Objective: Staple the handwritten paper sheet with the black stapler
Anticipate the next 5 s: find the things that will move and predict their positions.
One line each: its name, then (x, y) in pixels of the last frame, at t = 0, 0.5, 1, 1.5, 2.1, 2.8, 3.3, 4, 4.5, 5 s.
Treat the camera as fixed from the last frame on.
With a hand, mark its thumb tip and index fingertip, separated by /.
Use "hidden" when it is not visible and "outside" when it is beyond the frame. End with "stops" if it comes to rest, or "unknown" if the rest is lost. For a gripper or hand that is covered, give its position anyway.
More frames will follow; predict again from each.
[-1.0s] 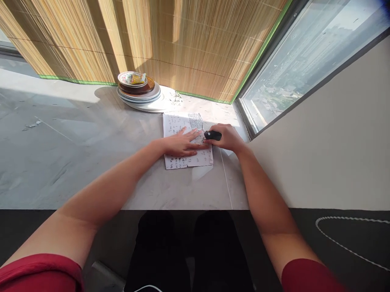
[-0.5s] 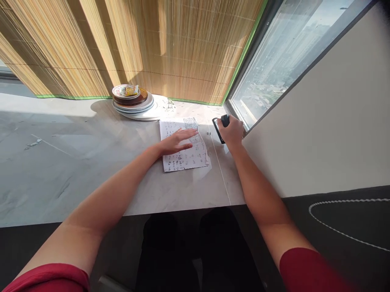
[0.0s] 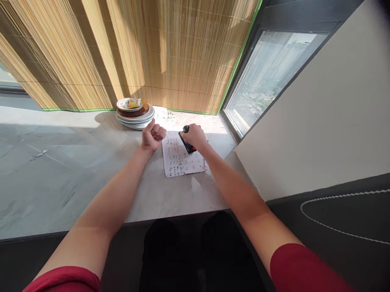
black stapler: (187, 140) (189, 164) (198, 164) (198, 164) (198, 164) (198, 164) (198, 146) (196, 150) (199, 152) (198, 145)
handwritten paper sheet: (183, 154) (188, 177) (207, 179) (166, 180) (198, 178) (194, 174) stops
left hand: (154, 116)/(152, 135) (151, 115)/(149, 134) (146, 113)/(148, 133) (128, 112)/(132, 130) (167, 126)/(163, 137) (169, 134)/(175, 135) (185, 151)/(187, 149) (181, 147)/(188, 145) (179, 147)/(186, 146) (180, 144)/(183, 146)
right hand: (184, 134)/(187, 136) (183, 157)/(187, 158) (204, 144)/(204, 144) (160, 143)/(159, 135) (192, 145)/(191, 137) (189, 142)/(192, 142) (196, 144)/(196, 138) (195, 152)/(191, 150) (196, 152)/(192, 142) (198, 150)/(198, 146)

